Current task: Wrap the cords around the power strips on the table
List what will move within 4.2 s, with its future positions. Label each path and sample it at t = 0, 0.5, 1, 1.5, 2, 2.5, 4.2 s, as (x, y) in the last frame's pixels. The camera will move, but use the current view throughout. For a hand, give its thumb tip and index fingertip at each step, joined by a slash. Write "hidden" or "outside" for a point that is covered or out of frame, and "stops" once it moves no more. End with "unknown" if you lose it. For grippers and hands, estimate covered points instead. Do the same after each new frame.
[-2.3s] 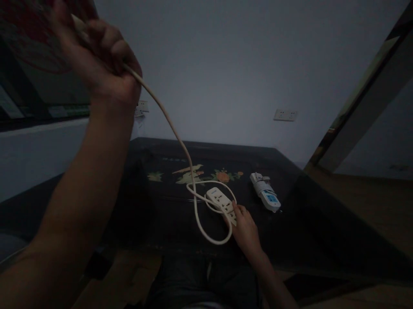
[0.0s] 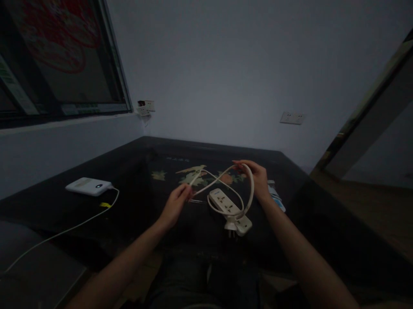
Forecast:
left hand: (192, 187)/(191, 196) (189, 169)/(192, 168) (185, 161)/(190, 165) (198, 149)/(197, 171) (189, 163)/(176, 176) (158, 187)/(150, 188) (196, 191)/(197, 191)
right hand: (240, 165)/(236, 163) (261, 149)/(255, 147) (219, 145)/(219, 145) (208, 162)/(210, 160) (230, 184)/(216, 193) (225, 193)/(222, 196) (181, 210)/(185, 218)

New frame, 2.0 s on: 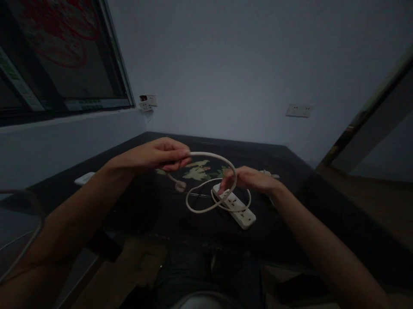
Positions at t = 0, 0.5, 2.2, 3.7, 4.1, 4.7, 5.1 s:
left hand: (193, 156)/(180, 170) (163, 181)/(154, 181) (200, 185)/(201, 186) (169, 173)/(170, 170) (170, 172)/(171, 170) (171, 171)/(172, 165) (219, 206)/(217, 200)
right hand: (235, 178)/(221, 187) (230, 187)/(227, 190) (186, 203)/(189, 211) (240, 209)/(238, 202) (240, 202)/(237, 206) (232, 184)/(230, 188) (233, 192)/(231, 192)

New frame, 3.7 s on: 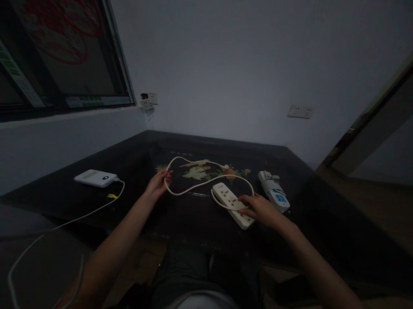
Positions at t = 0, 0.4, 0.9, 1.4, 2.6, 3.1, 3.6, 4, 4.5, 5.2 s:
white Philips power strip with cord: (232, 205) (234, 204) (234, 206) (233, 205) (218, 190) (213, 176) stops
left hand: (169, 172)/(170, 169) (170, 171)/(171, 169) (171, 170)/(173, 164) (219, 206)/(217, 200) (221, 181)/(217, 172) (217, 181)/(214, 169) (217, 179)/(216, 174) (218, 185)/(214, 170) (217, 182)/(215, 173) (217, 183)/(218, 176)
right hand: (240, 210)/(237, 202) (240, 202)/(237, 206) (232, 184)/(230, 188) (233, 192)/(231, 192) (232, 190)/(230, 183) (235, 179)/(235, 182) (240, 179)/(239, 185) (230, 185)/(230, 191) (232, 183)/(232, 190) (240, 179)/(242, 189)

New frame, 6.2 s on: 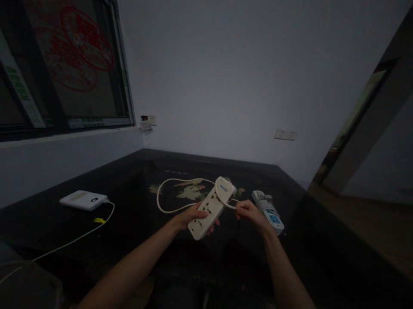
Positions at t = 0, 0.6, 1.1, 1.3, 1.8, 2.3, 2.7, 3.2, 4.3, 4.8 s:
white Philips power strip with cord: (212, 208) (212, 201) (214, 195) (214, 195) (214, 197) (208, 198) (206, 197) (207, 199) (207, 263) (207, 251)
left hand: (207, 215)/(215, 210) (213, 209)/(213, 194) (213, 208)/(213, 192) (211, 209)/(213, 192) (215, 212)/(211, 190) (212, 202)/(206, 185) (208, 199)/(209, 190) (208, 203)/(212, 197) (187, 262)/(219, 253) (200, 265)/(207, 255)
right hand: (235, 209)/(238, 220) (234, 206)/(228, 203) (223, 204)/(220, 197) (223, 197)/(222, 191) (215, 202)/(212, 192) (219, 201)/(216, 195) (228, 198)/(227, 199) (235, 195)/(235, 203) (230, 244)/(235, 243) (227, 216)/(229, 211)

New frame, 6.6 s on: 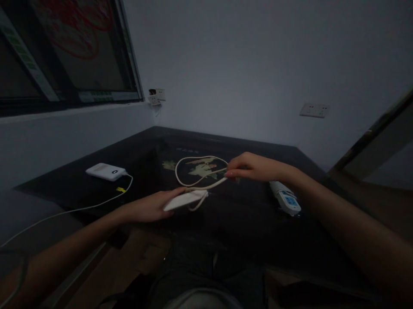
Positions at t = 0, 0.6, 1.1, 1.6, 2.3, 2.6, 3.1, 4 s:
white Philips power strip with cord: (186, 201) (159, 147) (157, 114) (195, 165) (211, 173) (213, 178) (212, 186) (200, 194)
left hand: (175, 215)/(193, 191) (151, 165)/(159, 139) (155, 144)/(142, 96) (199, 176)/(194, 143) (202, 191)/(206, 162) (208, 195)/(207, 163) (218, 202)/(213, 182) (208, 204)/(209, 190)
right hand: (225, 176)/(234, 183) (200, 219)/(199, 229) (207, 177)/(214, 177) (250, 174)/(258, 176) (218, 187)/(218, 199) (229, 179)/(230, 195) (225, 189)/(230, 205) (231, 193)/(237, 212)

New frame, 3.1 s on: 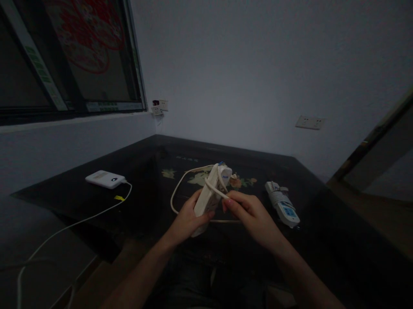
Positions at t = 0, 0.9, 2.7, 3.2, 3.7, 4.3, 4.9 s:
white Philips power strip with cord: (210, 196) (199, 204) (210, 240) (195, 235) outside (195, 222) (185, 198)
left hand: (216, 211)/(212, 191) (206, 213)/(207, 200) (187, 240)/(215, 271) (208, 244)/(220, 284) unknown
right hand: (223, 199)/(228, 215) (229, 202)/(234, 222) (251, 244)/(245, 238) (240, 238)/(241, 236) (240, 248)/(239, 237) (215, 190)/(219, 191) (211, 188)/(211, 190)

